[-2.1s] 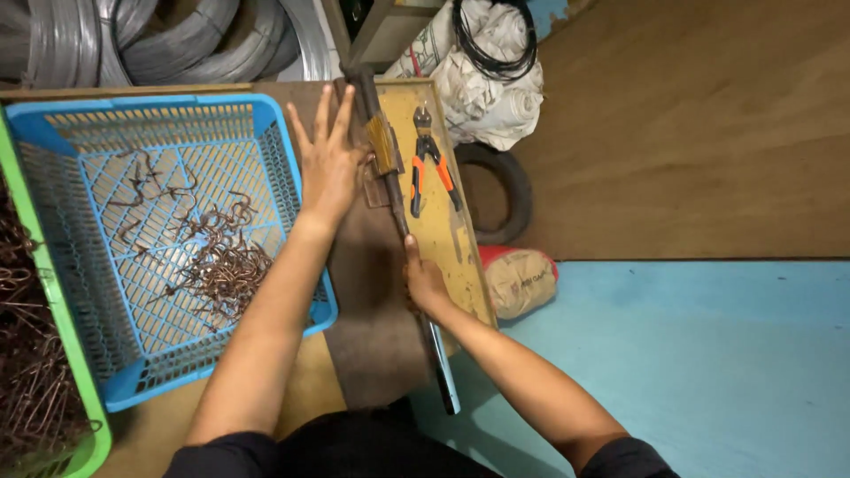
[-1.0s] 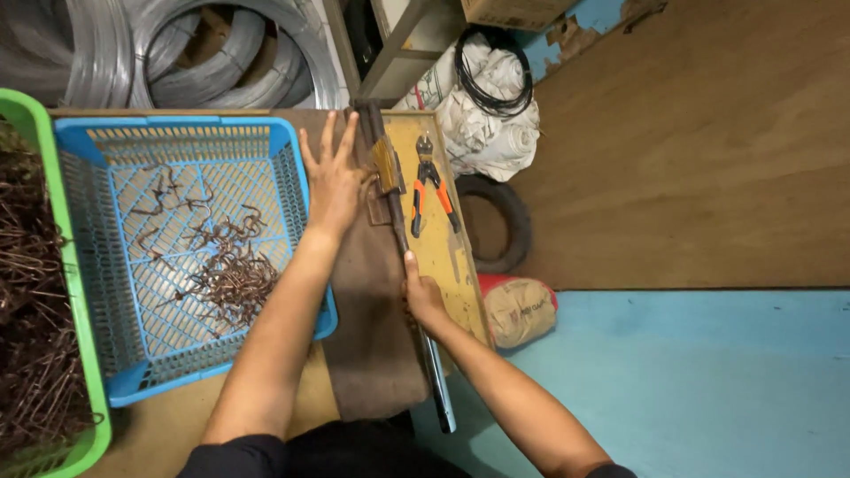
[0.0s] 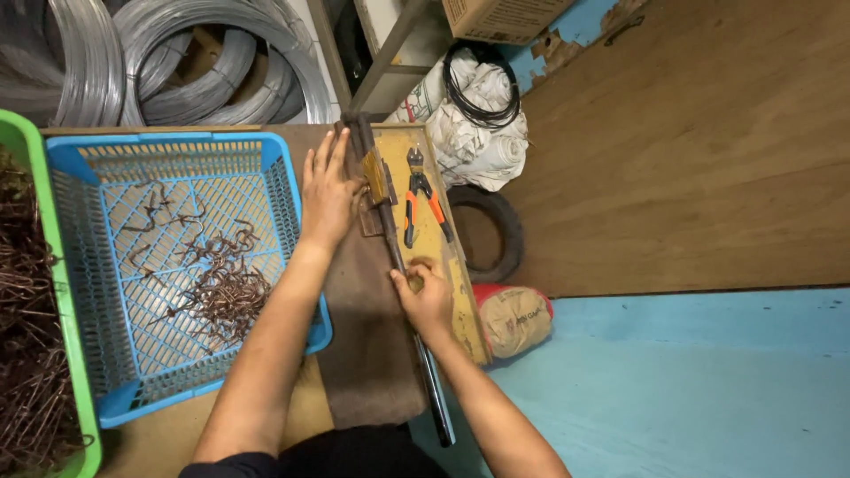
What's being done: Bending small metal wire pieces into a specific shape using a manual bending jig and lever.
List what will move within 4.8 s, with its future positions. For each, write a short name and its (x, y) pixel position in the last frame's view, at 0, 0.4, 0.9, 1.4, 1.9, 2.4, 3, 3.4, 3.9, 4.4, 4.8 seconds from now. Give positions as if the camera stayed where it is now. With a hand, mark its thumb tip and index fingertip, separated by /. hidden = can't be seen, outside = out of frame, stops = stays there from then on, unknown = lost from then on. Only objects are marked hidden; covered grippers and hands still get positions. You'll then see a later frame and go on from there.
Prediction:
long metal bending lever: (401, 281) (410, 279) (448, 268) (434, 288) (402, 292) (373, 308) stops
small copper wire piece: (364, 190) (361, 191) (375, 206) (375, 242) hidden hidden hidden hidden hidden hidden hidden
left hand: (367, 191)/(366, 188) (362, 194)/(363, 187) (368, 211)/(365, 196) (368, 248)/(365, 246) (277, 294)/(281, 295) (222, 289)/(221, 290) (42, 436)/(32, 422) (72, 413)/(75, 425) (29, 433)/(36, 438) outside outside
right hand: (393, 273)/(406, 278) (401, 272)/(413, 275) (423, 245)/(438, 245) (412, 263)/(427, 262) (390, 278)/(405, 274) (243, 284)/(241, 269) outside outside outside outside outside

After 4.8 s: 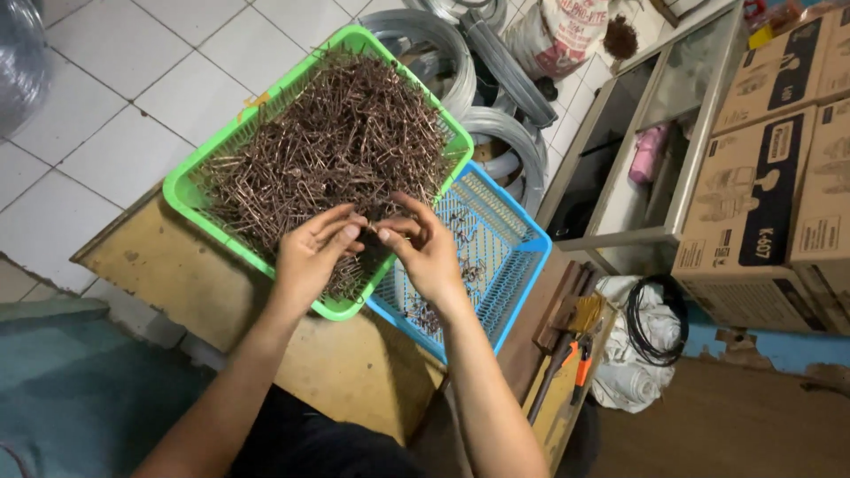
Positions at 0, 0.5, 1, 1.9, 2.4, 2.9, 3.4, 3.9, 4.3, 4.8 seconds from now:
long metal bending lever: (543, 389) (543, 389) (543, 389) (536, 397) (583, 418) (584, 419) (584, 421) (568, 415) (549, 406) (552, 407)
small copper wire piece: (371, 227) (458, 287) (524, 312) (567, 307) (556, 310) (567, 309) (563, 316) (566, 320) stops
left hand: (355, 231)/(350, 207) (452, 289)/(460, 284) (513, 306)/(519, 306) (556, 305)/(559, 301) (552, 307)/(550, 308) (565, 303)/(560, 303) (559, 313)/(552, 313) (571, 320)/(565, 312) stops
right hand: (379, 234)/(396, 192) (463, 291)/(478, 259) (527, 319)/(530, 315) (535, 387)/(543, 401) (588, 394)/(597, 404) (589, 395)/(597, 404) (589, 397)/(597, 406) (573, 396)/(581, 402) (554, 392)/(562, 404) (572, 394)/(529, 389)

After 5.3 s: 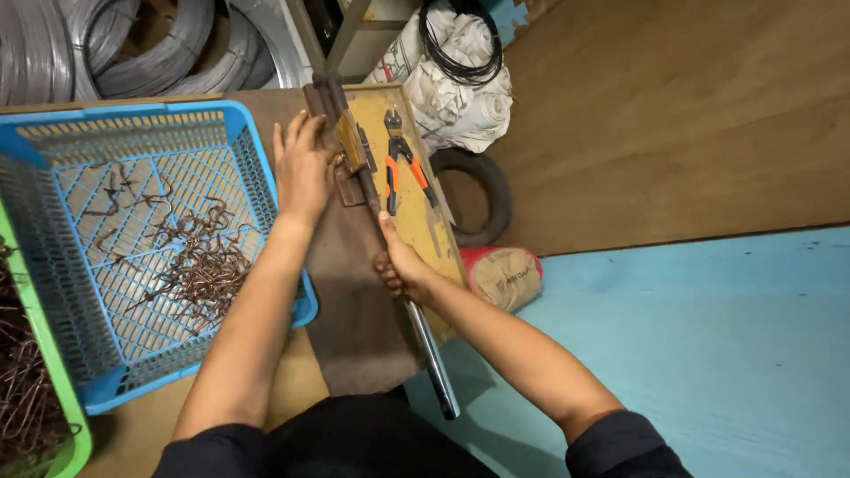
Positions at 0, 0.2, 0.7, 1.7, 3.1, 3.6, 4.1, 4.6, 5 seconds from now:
long metal bending lever: (394, 250) (389, 249) (386, 244) (382, 244) (386, 252) (406, 248) (424, 232) (394, 261) (370, 269)
small copper wire piece: (341, 159) (341, 157) (341, 158) (342, 158) (342, 158) (335, 160) (347, 184) (313, 193) hidden
left hand: (344, 159)/(337, 157) (344, 154)/(340, 164) (347, 160)/(340, 159) (343, 158)/(347, 160) (342, 163)/(338, 155) (339, 166)/(338, 161) (331, 180)/(339, 183) (298, 209)/(296, 202) (235, 287)/(234, 280)
right hand: (386, 211)/(380, 266) (381, 212)/(379, 266) (380, 224)/(372, 272) (382, 219)/(380, 265) (376, 245)/(394, 252) (388, 231)/(405, 236) (404, 208)/(416, 209) (373, 244)/(397, 205) (362, 251)/(384, 232)

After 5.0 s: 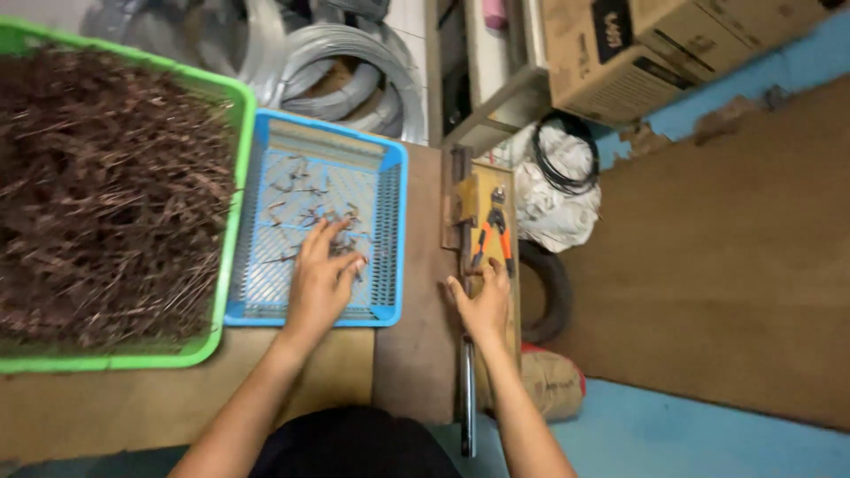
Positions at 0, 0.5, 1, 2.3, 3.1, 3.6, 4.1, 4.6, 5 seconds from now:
long metal bending lever: (466, 300) (466, 300) (466, 300) (466, 300) (470, 302) (512, 296) (497, 297) (476, 303) (480, 299)
small copper wire piece: hidden hidden hidden (363, 222) (445, 210) (451, 212) (458, 209) stops
left hand: (361, 264)/(362, 259) (302, 258)/(309, 250) (115, 302)/(81, 285) (342, 234)/(344, 227) (428, 213)/(427, 210) (440, 214)/(439, 212) (460, 209)/(456, 202) stops
right hand: (451, 280)/(473, 271) (344, 263)/(354, 244) (119, 261)/(114, 252) (391, 215)/(391, 218) (455, 308)/(468, 311) (500, 289)/(512, 298) (484, 298)/(497, 306) (461, 302)/(476, 319) (485, 277)/(447, 305)

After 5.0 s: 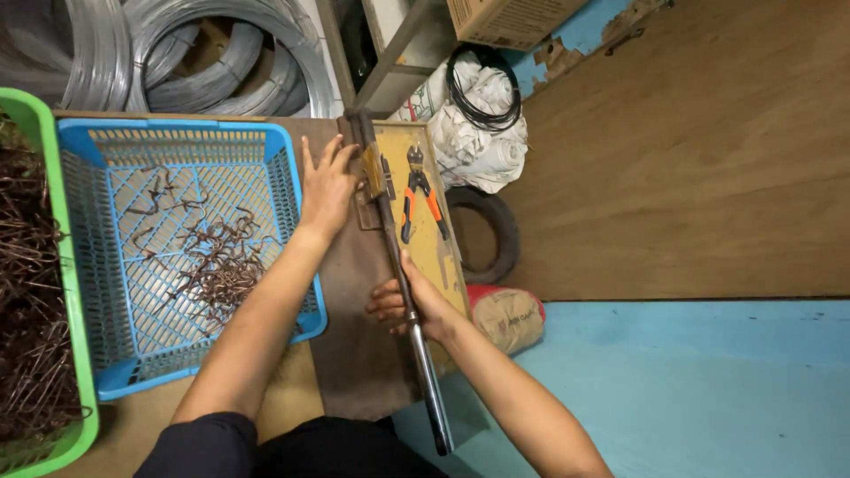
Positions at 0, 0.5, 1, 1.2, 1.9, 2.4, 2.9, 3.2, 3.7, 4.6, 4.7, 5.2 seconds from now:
long metal bending lever: (404, 283) (404, 274) (397, 272) (396, 267) (393, 269) (397, 273) (397, 272) (397, 272) (397, 277) (432, 274) (424, 278) (393, 285)
small copper wire piece: (364, 186) (365, 183) (366, 184) (366, 183) (366, 183) (367, 183) (368, 182) (368, 183) (366, 187) (373, 213) (368, 208) (293, 218)
left hand: (364, 184)/(358, 185) (367, 185)/(359, 182) (371, 185)/(362, 183) (370, 183)/(365, 185) (369, 186)/(367, 179) (369, 185)/(367, 180) (370, 185)/(366, 177) (369, 186)/(365, 178) (367, 188)/(366, 181) (370, 220)/(364, 211) (359, 219)/(353, 214) (283, 229)/(279, 225)
right hand: (406, 257)/(375, 295) (404, 238)/(399, 290) (397, 251)/(386, 295) (395, 248)/(385, 293) (390, 248)/(376, 297) (396, 252)/(386, 296) (396, 249)/(389, 295) (397, 247)/(391, 294) (385, 276)/(402, 278) (412, 250)/(425, 251) (409, 259)/(422, 259) (388, 278)/(401, 277)

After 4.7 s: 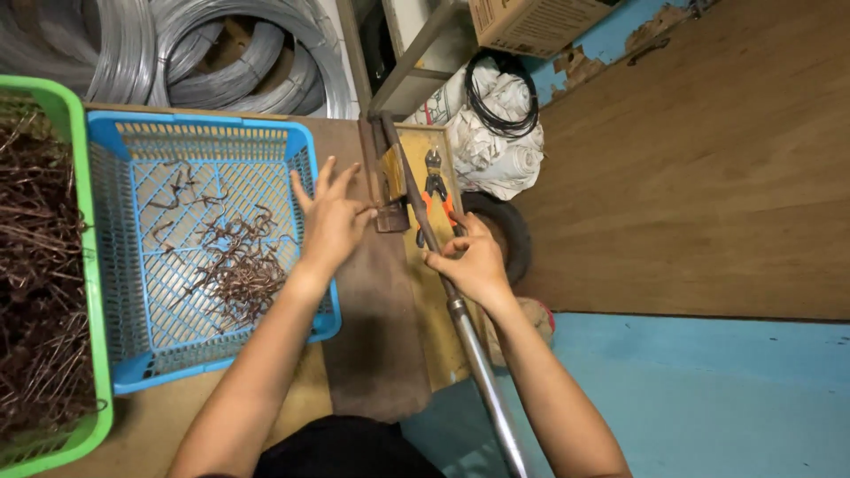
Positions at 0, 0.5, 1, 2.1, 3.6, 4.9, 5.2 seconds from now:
long metal bending lever: (445, 279) (410, 285) (366, 307) (366, 307) (366, 307) (448, 279) (443, 282)
small copper wire piece: (388, 207) (315, 213) hidden hidden hidden hidden hidden
small copper wire piece: hidden hidden hidden hidden (347, 210) (377, 192) (381, 193)
left hand: (378, 218)/(373, 213) (304, 224)/(300, 220) (255, 307)/(254, 300) outside (327, 222)/(332, 216) (372, 195)/(368, 197) (376, 194)/(370, 192)
right hand: (427, 260)/(440, 260) (403, 278)/(416, 278) (281, 310)/(275, 280) outside (364, 203)/(366, 207) (438, 281)/(452, 280) (435, 285)/(447, 285)

